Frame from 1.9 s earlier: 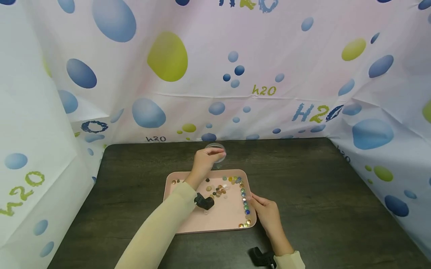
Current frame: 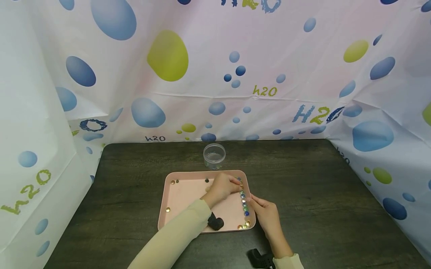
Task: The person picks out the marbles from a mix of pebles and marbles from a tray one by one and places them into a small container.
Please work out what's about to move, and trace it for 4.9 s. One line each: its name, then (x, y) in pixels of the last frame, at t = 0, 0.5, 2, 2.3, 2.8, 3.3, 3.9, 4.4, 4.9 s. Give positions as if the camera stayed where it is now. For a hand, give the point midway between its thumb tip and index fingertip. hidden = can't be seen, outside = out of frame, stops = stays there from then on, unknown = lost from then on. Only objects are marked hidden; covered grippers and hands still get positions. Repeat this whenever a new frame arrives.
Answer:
clear amber-tinted marble: (241, 186) (243, 189) (224, 153) (221, 148) (217, 145) (215, 147) (215, 148) (215, 149) hidden
left hand: (242, 186) (245, 188) (225, 152) (221, 146) (217, 143) (216, 145) stops

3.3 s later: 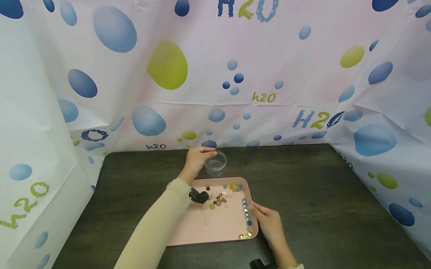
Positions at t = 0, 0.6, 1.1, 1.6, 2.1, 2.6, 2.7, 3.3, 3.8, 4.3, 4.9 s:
left hand: (216, 151) (217, 153) (215, 154) (215, 154) (216, 154) (225, 166) (227, 168) (239, 186) (241, 193) stops

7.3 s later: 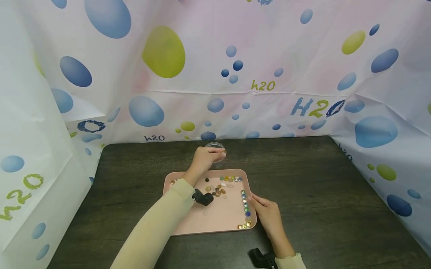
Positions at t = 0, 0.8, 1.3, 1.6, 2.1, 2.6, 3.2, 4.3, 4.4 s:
clear glass marble: (224, 153) (210, 150) (209, 149) (209, 150) hidden hidden hidden hidden hidden
left hand: (225, 152) (209, 146) (209, 147) (209, 147) (213, 153) (226, 169) (237, 184) (243, 192) (244, 193)

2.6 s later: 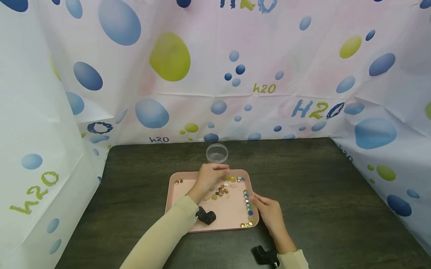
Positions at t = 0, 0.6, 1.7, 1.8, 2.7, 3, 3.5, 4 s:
pale blue-green marble: (245, 191) (245, 191) (245, 191) (245, 191) (247, 193) (247, 192) (243, 181) (231, 158)
left hand: (229, 169) (239, 184) (246, 191) (246, 192) (248, 194) (248, 193) (244, 180) (231, 159)

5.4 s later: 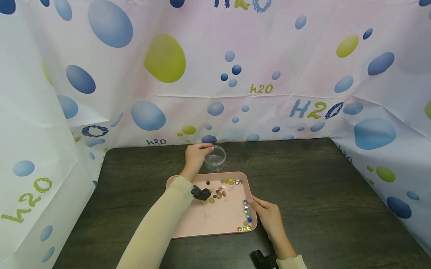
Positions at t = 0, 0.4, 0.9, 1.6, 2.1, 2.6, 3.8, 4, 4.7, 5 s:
left hand: (212, 146) (212, 147) (212, 149) (220, 160) (231, 170) (239, 184) (245, 199) (246, 200) (248, 202) (245, 197)

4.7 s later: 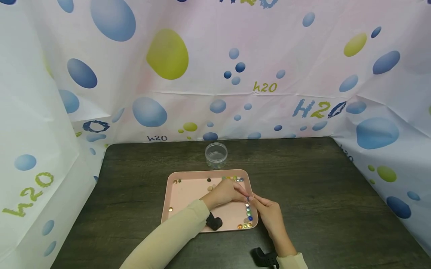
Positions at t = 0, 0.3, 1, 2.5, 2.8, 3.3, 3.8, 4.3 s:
light blue marble: (248, 198) (247, 194) (235, 164) (214, 146) (215, 147) (215, 150) (215, 152) (215, 154)
left hand: (249, 200) (247, 195) (235, 164) (214, 145) (215, 147) (216, 149) (220, 151) (237, 170)

